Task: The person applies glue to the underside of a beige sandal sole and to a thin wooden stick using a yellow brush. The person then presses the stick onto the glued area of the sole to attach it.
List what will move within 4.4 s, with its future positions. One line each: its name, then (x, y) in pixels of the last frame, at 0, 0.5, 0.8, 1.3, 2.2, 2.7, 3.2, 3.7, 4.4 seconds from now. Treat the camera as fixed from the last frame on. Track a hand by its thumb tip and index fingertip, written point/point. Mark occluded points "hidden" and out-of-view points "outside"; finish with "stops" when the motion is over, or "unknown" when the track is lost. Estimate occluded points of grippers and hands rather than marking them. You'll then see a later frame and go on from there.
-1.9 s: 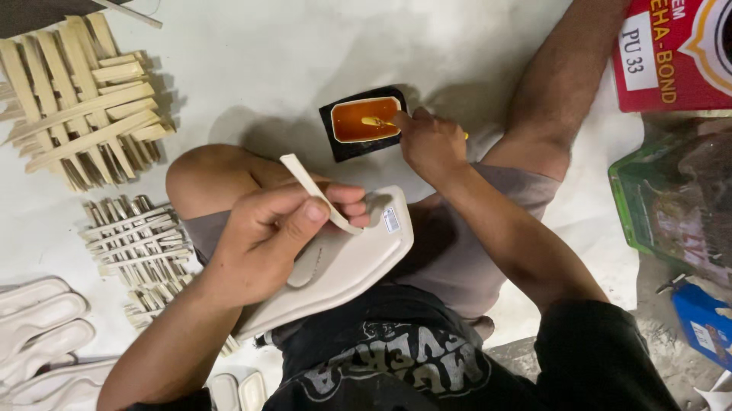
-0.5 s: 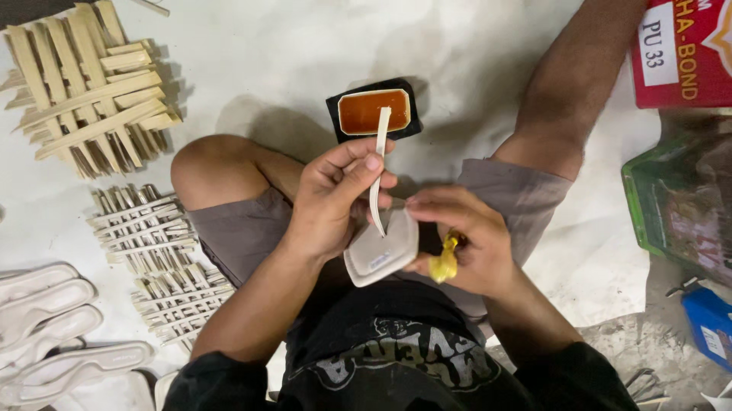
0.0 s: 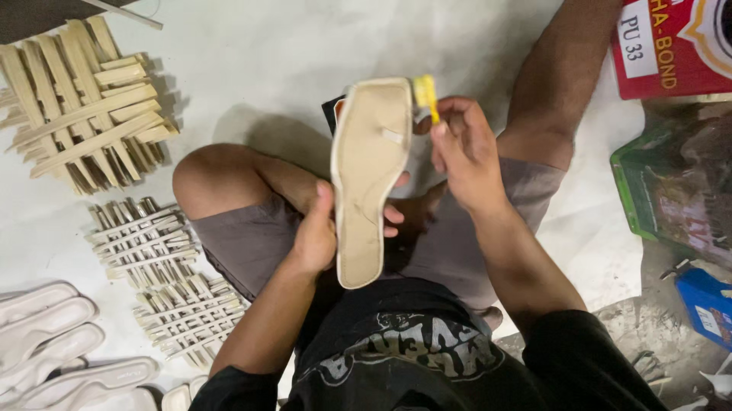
yellow toothbrush: (432, 111) (406, 117) (416, 157) (386, 175) (420, 220) (437, 108) (416, 122) (410, 131) (383, 198)
beige sandal sole with thin strap: (368, 177) (304, 162) (326, 175) (352, 203) (266, 162) (345, 216) (304, 172) (352, 199) (337, 171)
left hand: (319, 182)/(387, 170) (262, 174)/(323, 146) (285, 194)/(303, 139) (321, 220)/(331, 154) (236, 213)/(268, 139) (280, 206)/(351, 199) (261, 203)/(305, 150) (305, 239)/(354, 169) (303, 209)/(333, 147)
right hand: (434, 131)/(432, 114) (412, 129)/(406, 118) (423, 166)/(417, 154) (395, 177)/(392, 166) (395, 231)/(394, 202) (425, 131)/(423, 109) (423, 135)/(414, 126) (418, 149)/(417, 132) (391, 202)/(384, 190)

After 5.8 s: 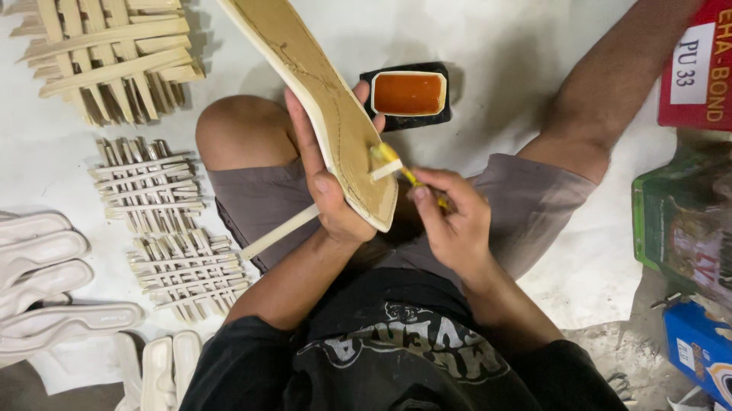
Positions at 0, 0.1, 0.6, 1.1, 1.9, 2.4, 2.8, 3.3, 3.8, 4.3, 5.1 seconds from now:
yellow toothbrush: (412, 178) (421, 195) (630, 30) outside (571, 34) (512, 91) (481, 162) (494, 174) (519, 246) (475, 92) (473, 169)
beige sandal sole with thin strap: (323, 103) (320, 91) outside hidden hidden hidden hidden hidden hidden hidden hidden
beige sandal sole with thin strap: hidden hidden hidden hidden hidden outside (306, 232) (405, 227) (436, 223) (416, 163) (427, 170)
left hand: (319, 180)/(291, 93) (321, 170)/(291, 86) (434, 173)/(444, 147) (421, 140)/(423, 118) unknown
right hand: (419, 191)/(418, 172) (422, 205)/(419, 181) outside outside (552, 66)/(555, 64) (499, 106)/(509, 87) (490, 173)/(499, 155) (511, 176)/(516, 169) (486, 252)/(493, 208) (486, 107)/(484, 96) (484, 182)/(484, 166)

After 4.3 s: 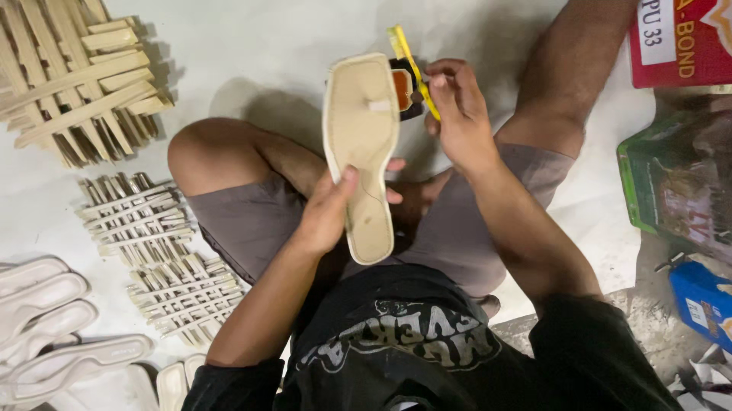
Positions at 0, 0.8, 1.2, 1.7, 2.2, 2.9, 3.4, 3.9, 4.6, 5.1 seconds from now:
yellow toothbrush: (416, 75) (422, 152) (405, 159) (390, 210) (485, 132) (417, 94) (419, 137) (406, 161) (392, 206) (388, 181)
beige sandal sole with thin strap: (363, 154) (366, 159) (374, 168) (337, 137) (295, 140) (317, 153) (364, 175) (362, 163) (384, 182) (302, 130)
left hand: (345, 166)/(383, 147) (336, 181)/(349, 120) (344, 179)/(370, 141) (292, 145)/(337, 103) (259, 156)/(347, 121) (263, 176)/(315, 127) (313, 208)/(363, 148) (323, 200)/(356, 138) (362, 171)/(397, 147) (286, 170)/(268, 106)
right hand: (428, 89)/(427, 78) (435, 164)/(433, 147) (413, 163)/(409, 152) (403, 209)/(397, 204) (445, 150)/(444, 122) (427, 105)/(418, 94) (430, 153)/(429, 135) (411, 167)/(409, 153) (412, 208)/(395, 206) (397, 190)/(391, 176)

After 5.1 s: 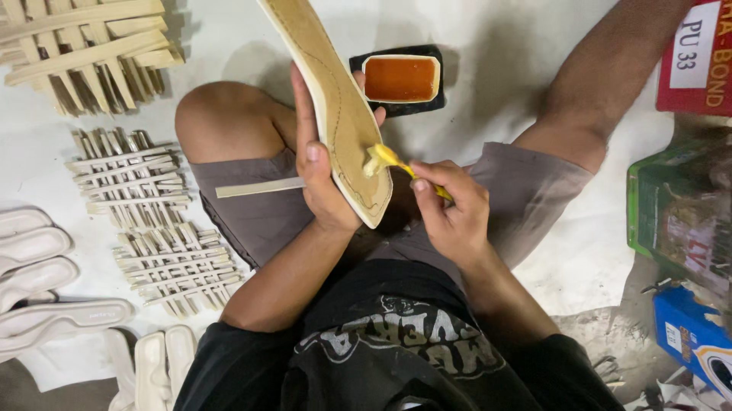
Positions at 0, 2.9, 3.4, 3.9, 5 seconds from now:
yellow toothbrush: (412, 172) (461, 170) (494, 218) (578, 191) (476, 166)
beige sandal sole with thin strap: hidden (458, 126) (459, 101) (459, 78) (391, 225)
right hand: (420, 182)/(416, 167) (444, 192)/(462, 147) (490, 215)/(515, 195) (571, 211)/(581, 193) (490, 166)/(493, 159)

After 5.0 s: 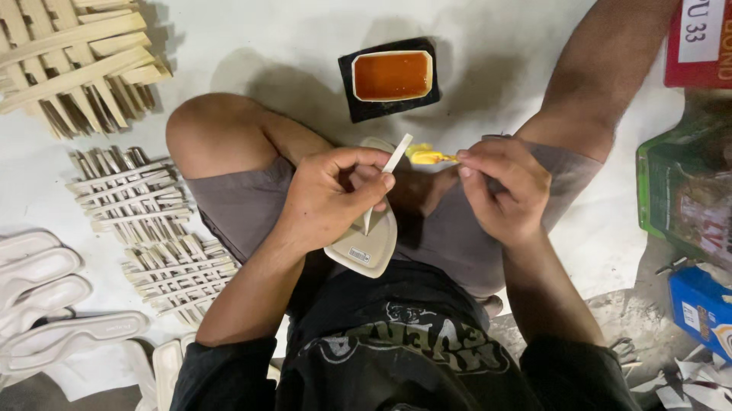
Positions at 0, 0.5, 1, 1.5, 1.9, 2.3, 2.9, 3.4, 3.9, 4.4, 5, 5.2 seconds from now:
yellow toothbrush: (451, 159) (448, 143) (542, 127) (437, 89) (453, 124) (428, 136) (409, 199) (478, 134) (515, 68) (449, 87) (453, 113) (443, 128)
beige sandal sole with thin strap: (366, 226) (371, 225) (414, 169) (335, 143) (359, 146) (394, 167) (368, 135) (305, 86) (387, 188) (355, 158) (391, 180) (388, 178)
left hand: (388, 183)/(389, 165) (392, 186)/(396, 172) (361, 172)/(414, 149) (288, 140)/(357, 125) (323, 154)/(345, 105) (365, 178)/(378, 117) (328, 141)/(343, 82) (271, 170)/(309, 72) (341, 179)/(404, 170) (315, 179)/(350, 118) (352, 211)/(393, 141) (354, 211)/(393, 139)
right hand: (466, 158)/(467, 150) (463, 159)/(465, 145) (479, 140)/(477, 127) (441, 93)/(434, 78) (462, 136)/(459, 120) (431, 148)/(436, 133) (418, 204)/(414, 193) (438, 151)/(436, 130) (489, 93)/(492, 71) (457, 98)/(445, 79) (452, 132)/(456, 111) (447, 139)/(450, 120)

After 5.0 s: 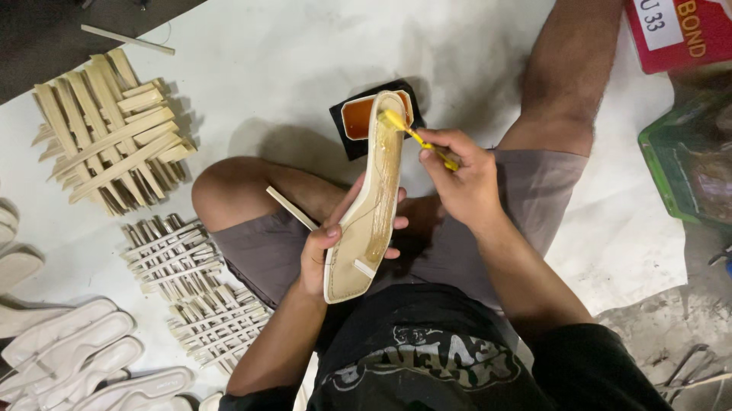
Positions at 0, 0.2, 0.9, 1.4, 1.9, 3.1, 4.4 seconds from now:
yellow toothbrush: (420, 139) (412, 153) (388, 223) (392, 214) (385, 209) outside (485, 64)
beige sandal sole with thin strap: (371, 203) (366, 201) (366, 181) (341, 172) (285, 147) outside hidden
left hand: (335, 232)/(371, 171) (335, 232)/(370, 169) (341, 196)/(363, 157) (308, 197)/(330, 145) (279, 205)/(258, 137) (358, 96)/(367, 85) (30, 296)/outside
right hand: (423, 155)/(421, 137) (418, 161)/(415, 145) (399, 225)/(388, 214) (407, 210)/(394, 207) (399, 220)/(396, 203) outside (464, 68)/(476, 77)

